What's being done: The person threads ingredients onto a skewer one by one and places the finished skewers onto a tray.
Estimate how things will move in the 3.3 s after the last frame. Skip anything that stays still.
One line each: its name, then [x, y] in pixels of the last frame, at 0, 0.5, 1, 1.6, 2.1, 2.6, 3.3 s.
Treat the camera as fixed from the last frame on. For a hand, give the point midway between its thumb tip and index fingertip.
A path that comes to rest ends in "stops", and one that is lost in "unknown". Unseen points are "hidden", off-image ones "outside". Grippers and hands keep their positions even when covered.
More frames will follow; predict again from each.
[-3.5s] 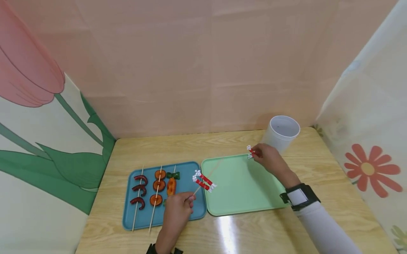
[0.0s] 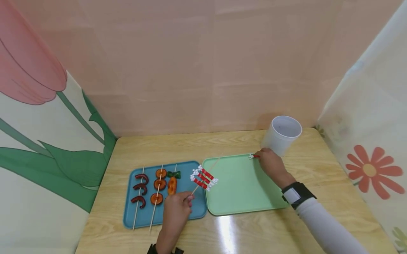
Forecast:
red and white toy meat roll: [256, 156] [256, 158] [250, 153] [237, 149] [232, 152] [229, 155] [213, 171]
right hand: [269, 156] [270, 158] [261, 155] [247, 149] [242, 153] [239, 157] [223, 174]

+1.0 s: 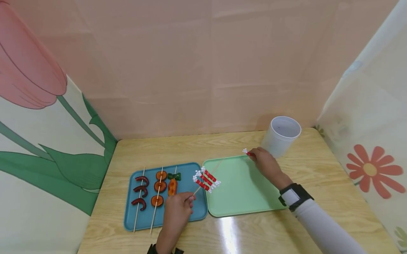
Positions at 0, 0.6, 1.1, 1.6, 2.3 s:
red and white toy meat roll: [250, 154] [236, 150] [232, 153] [228, 156] [212, 172]
right hand: [261, 155] [246, 150] [242, 154] [238, 158] [223, 175]

